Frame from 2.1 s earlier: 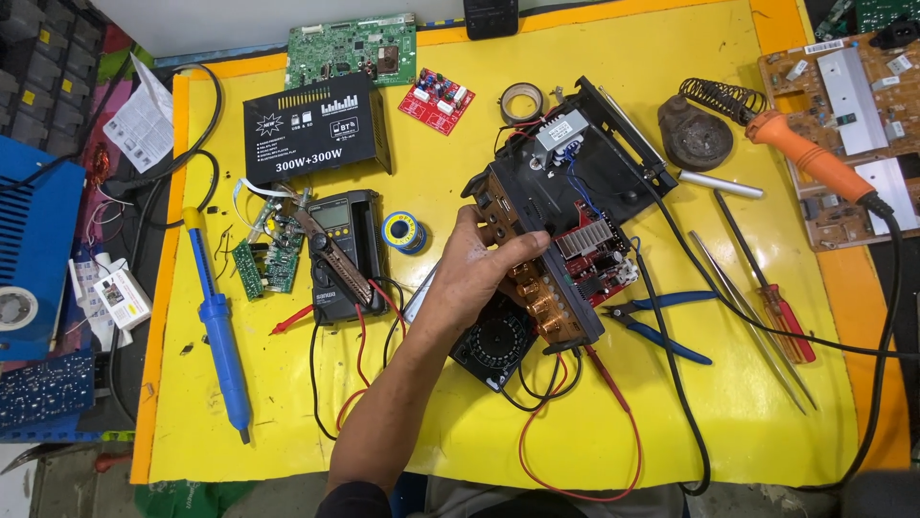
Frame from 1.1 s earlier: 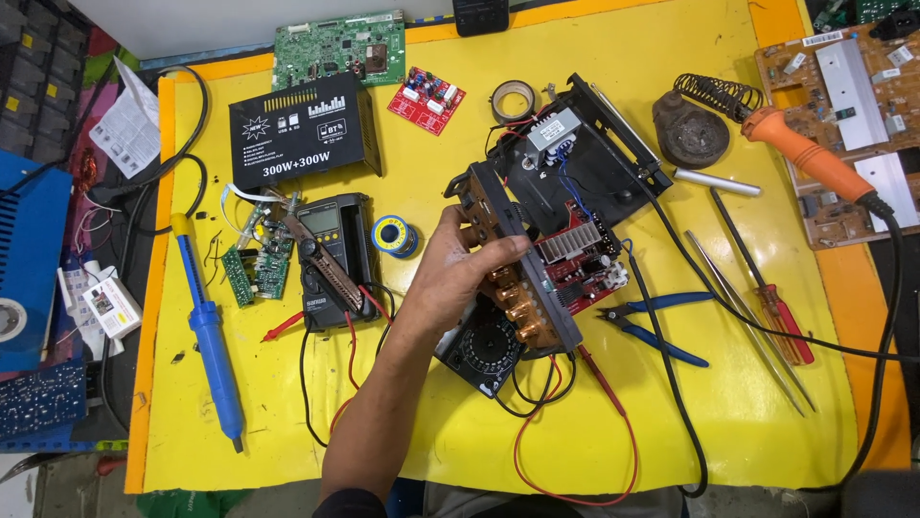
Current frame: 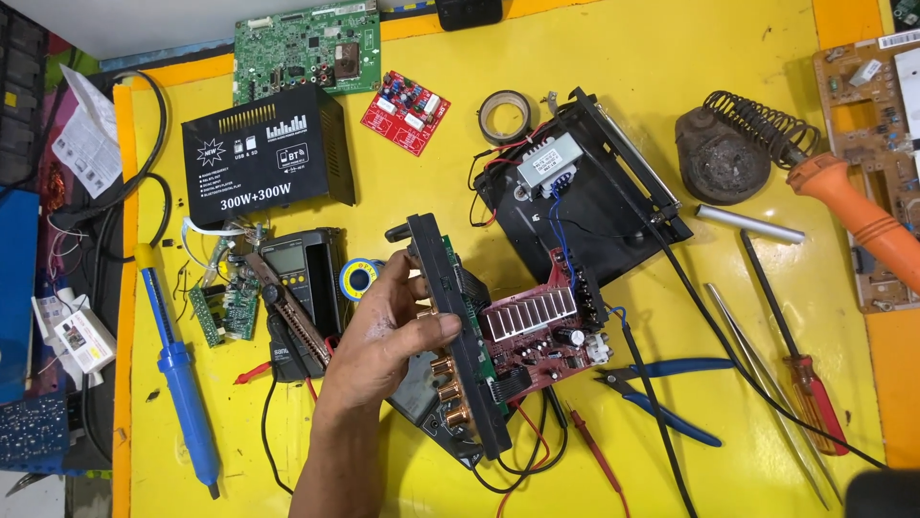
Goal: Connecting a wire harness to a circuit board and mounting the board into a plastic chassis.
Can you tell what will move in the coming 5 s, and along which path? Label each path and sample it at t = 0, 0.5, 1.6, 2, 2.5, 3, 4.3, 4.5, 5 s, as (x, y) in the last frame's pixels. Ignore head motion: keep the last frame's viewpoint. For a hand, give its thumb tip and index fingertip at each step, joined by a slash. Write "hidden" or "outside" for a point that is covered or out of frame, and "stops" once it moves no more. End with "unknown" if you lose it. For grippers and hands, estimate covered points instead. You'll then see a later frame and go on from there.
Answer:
red amplifier circuit board with black front panel: (496, 331) (488, 326) (479, 316) (472, 317) (477, 321) (477, 318) (489, 326) stops
left hand: (454, 322)/(450, 256) (444, 315)/(445, 256) (439, 302)/(443, 246) (430, 295)/(444, 238) (426, 300)/(450, 244) (423, 305)/(450, 233) (449, 319)/(460, 250) stops
right hand: (800, 191)/(795, 175) (787, 186)/(779, 174) (785, 179)/(777, 165) (836, 261)/(816, 239) (664, 414)/(642, 369) (588, 373)/(572, 336) (574, 364)/(568, 322) stops

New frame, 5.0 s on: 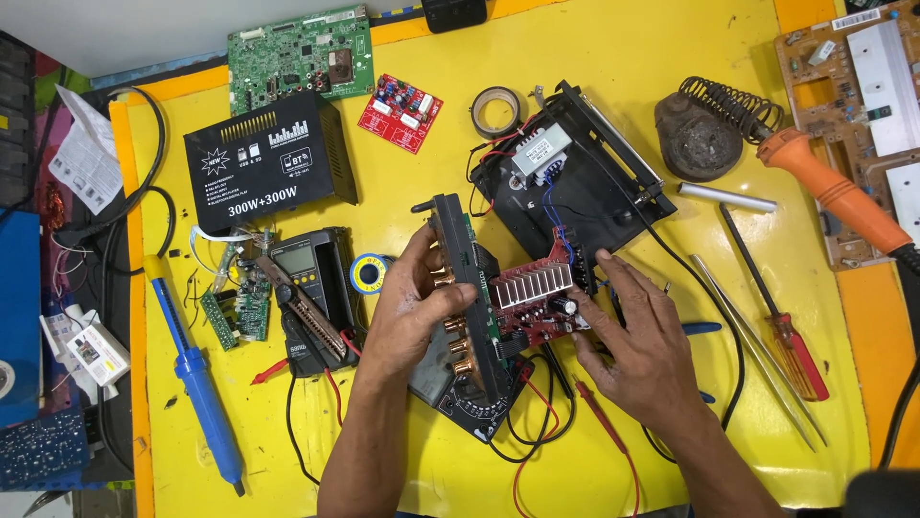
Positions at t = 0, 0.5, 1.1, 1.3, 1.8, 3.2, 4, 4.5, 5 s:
red amplifier circuit board with black front panel: (499, 298) (494, 295) (490, 292) (490, 291) (489, 290) (479, 284) (487, 278) stops
left hand: (468, 289)/(471, 229) (461, 286)/(467, 226) (456, 281)/(465, 226) (456, 281)/(465, 227) (457, 280)/(466, 229) (436, 266)/(444, 203) (447, 284)/(441, 197) stops
right hand: (578, 327)/(571, 292) (575, 334)/(567, 292) (577, 338)/(562, 292) (576, 339)/(562, 292) (575, 339)/(562, 291) (584, 263)/(591, 236) (561, 291)/(580, 219) (559, 288)/(580, 214) (566, 291)/(582, 220)

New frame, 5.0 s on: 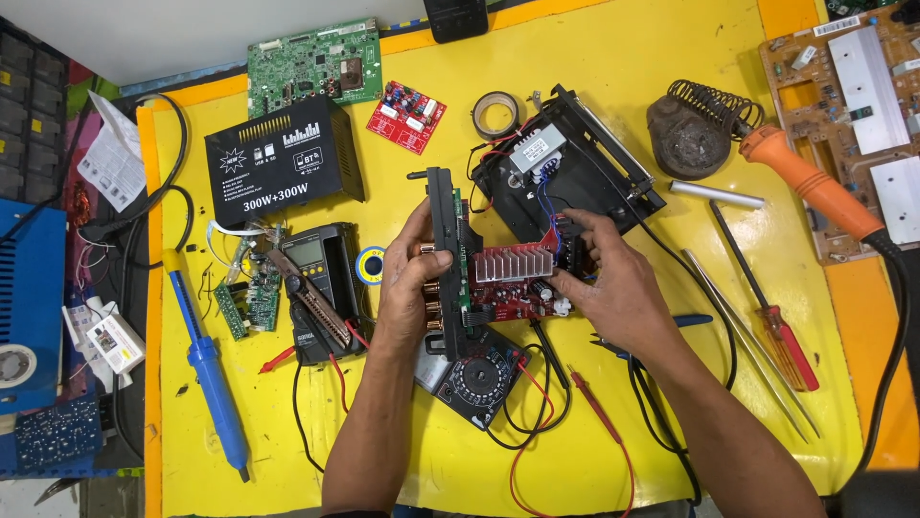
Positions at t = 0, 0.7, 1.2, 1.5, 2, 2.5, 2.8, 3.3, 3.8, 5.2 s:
red amplifier circuit board with black front panel: (483, 268) (477, 266) (485, 272) (482, 272) (477, 268) (474, 270) (469, 271) stops
left hand: (450, 266)/(447, 187) (442, 266)/(443, 193) (451, 273)/(440, 198) (452, 267)/(436, 201) (447, 257)/(434, 204) (444, 260)/(431, 206) (434, 259)/(427, 203) (431, 255)/(432, 203) (435, 260)/(429, 204) (415, 272)/(417, 184)
right hand: (561, 280)/(576, 213) (568, 266)/(568, 216) (562, 269)/(548, 251) (561, 268)/(553, 262) (560, 260)/(549, 258) (568, 248)/(557, 238) (567, 225)/(562, 185) (558, 266)/(544, 255) (547, 267)/(542, 260) (567, 273)/(567, 242)

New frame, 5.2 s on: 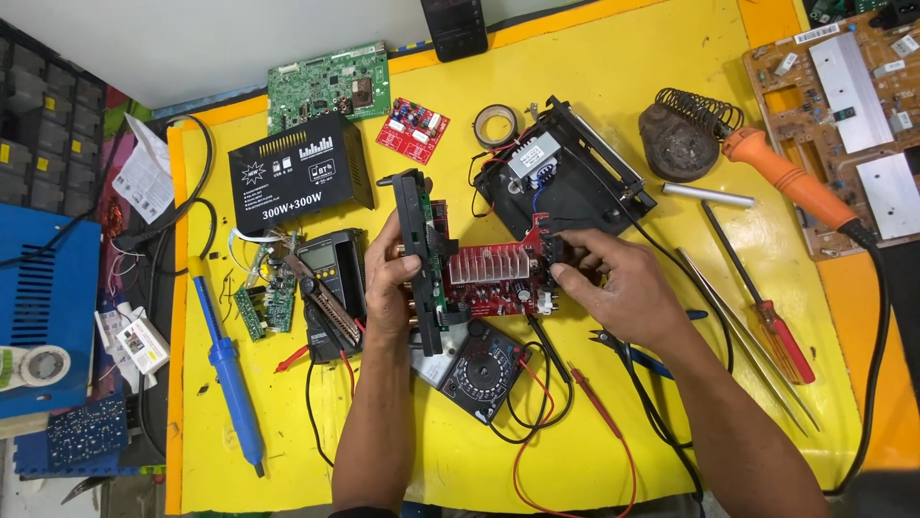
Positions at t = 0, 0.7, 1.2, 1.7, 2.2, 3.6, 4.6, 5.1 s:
left hand: (418, 268)/(420, 188) (430, 276)/(423, 191) (445, 285)/(431, 201) (433, 276)/(426, 195) (436, 278)/(425, 197) (443, 273)/(426, 206) (441, 289)/(423, 210) (442, 282)/(426, 206)
right hand: (561, 269)/(561, 240) (548, 277)/(558, 236) (550, 276)/(566, 232) (548, 274)/(559, 229) (551, 273)/(560, 225) (575, 294)/(552, 276) stops

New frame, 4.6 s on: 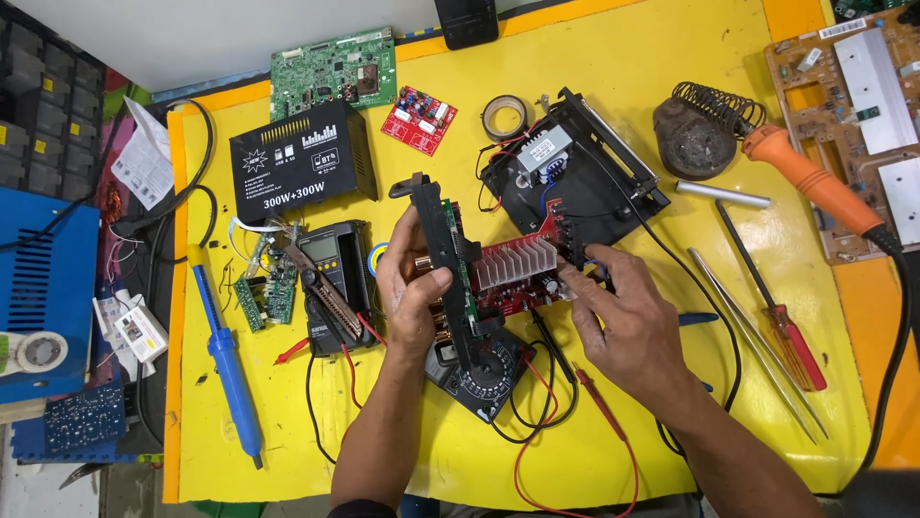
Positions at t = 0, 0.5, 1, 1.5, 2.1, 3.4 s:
red amplifier circuit board with black front panel: (486, 269) (485, 268) (484, 268) (483, 270) (484, 271) (648, 267)
left hand: (446, 285)/(428, 202) (448, 278)/(432, 199) (444, 277)/(428, 198) (441, 276)/(425, 200) (445, 275)/(428, 201) (673, 331)/(618, 222)
right hand: (580, 293)/(566, 275) (581, 293)/(560, 272) (583, 288)/(560, 272) (585, 290)/(562, 275) (581, 289)/(560, 278) (668, 402)/(668, 309)

